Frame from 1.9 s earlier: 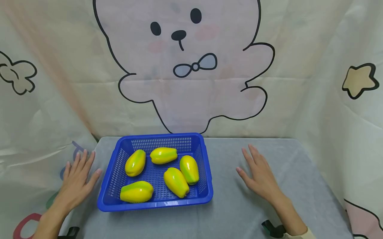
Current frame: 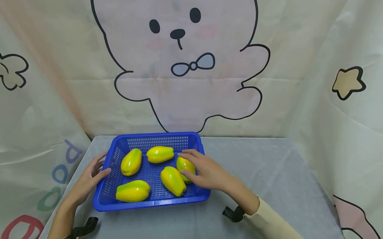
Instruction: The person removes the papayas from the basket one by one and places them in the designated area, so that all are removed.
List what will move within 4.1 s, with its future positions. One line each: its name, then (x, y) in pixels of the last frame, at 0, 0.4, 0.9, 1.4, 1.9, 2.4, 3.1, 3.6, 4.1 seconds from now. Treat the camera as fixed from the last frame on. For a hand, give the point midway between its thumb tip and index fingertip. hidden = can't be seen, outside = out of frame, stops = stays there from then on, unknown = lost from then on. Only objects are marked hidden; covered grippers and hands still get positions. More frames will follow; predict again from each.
yellow-green papaya: (173, 181) (173, 181) (173, 181) (173, 182) (169, 181) (167, 180) (165, 179) (167, 174) (173, 170)
right hand: (181, 165) (173, 168) (167, 172) (165, 178) (164, 180) (161, 182) (160, 180) (163, 175) (170, 168)

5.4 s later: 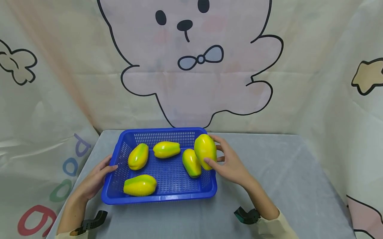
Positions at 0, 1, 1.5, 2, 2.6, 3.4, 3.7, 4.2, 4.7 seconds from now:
yellow-green papaya: (205, 151) (225, 154) (226, 160) (226, 161) (225, 162) (224, 162) stops
right hand: (209, 148) (229, 150) (230, 155) (230, 157) (230, 158) (230, 157) (232, 157) (225, 149) (212, 146)

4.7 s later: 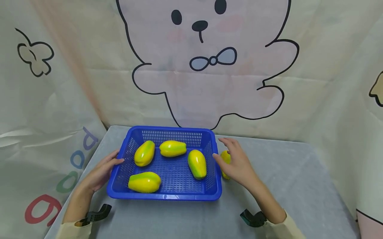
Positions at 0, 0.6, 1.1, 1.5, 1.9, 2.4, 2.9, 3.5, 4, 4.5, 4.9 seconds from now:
yellow-green papaya: (197, 164) (197, 164) (197, 164) (197, 164) (196, 164) (192, 164) (186, 166) (184, 166) stops
right hand: (219, 148) (200, 152) (193, 154) (190, 156) (192, 158) (187, 162) (181, 164) (178, 166) (177, 166) (177, 165) (179, 162)

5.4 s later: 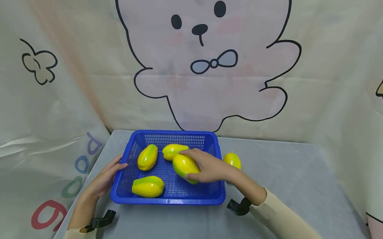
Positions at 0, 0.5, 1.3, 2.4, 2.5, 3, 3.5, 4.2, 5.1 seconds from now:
yellow-green papaya: (187, 169) (191, 169) (194, 166) (209, 163) (210, 163) (220, 162) (229, 163) (240, 165) (249, 166)
right hand: (183, 165) (190, 166) (194, 163) (212, 160) (214, 160) (224, 159) (233, 160) (246, 161) (254, 163)

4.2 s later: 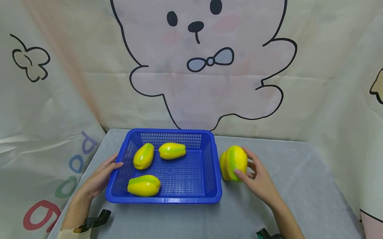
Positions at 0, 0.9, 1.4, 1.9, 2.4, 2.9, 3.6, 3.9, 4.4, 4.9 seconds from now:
yellow-green papaya: (236, 163) (245, 165) (249, 166) (249, 167) (248, 168) stops
right hand: (242, 159) (251, 161) (254, 161) (254, 162) (252, 164) (251, 163) (252, 164) (252, 165) (252, 162) (247, 160)

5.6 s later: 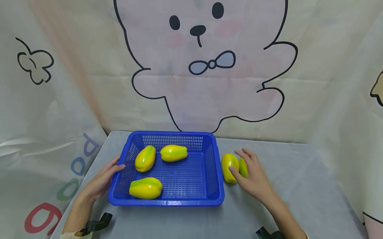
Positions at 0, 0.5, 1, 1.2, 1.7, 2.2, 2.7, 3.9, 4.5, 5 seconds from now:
right hand: (235, 161) (224, 161) (214, 157) (213, 157) (206, 152) (199, 147) (192, 147) (174, 150) (170, 151) (167, 154)

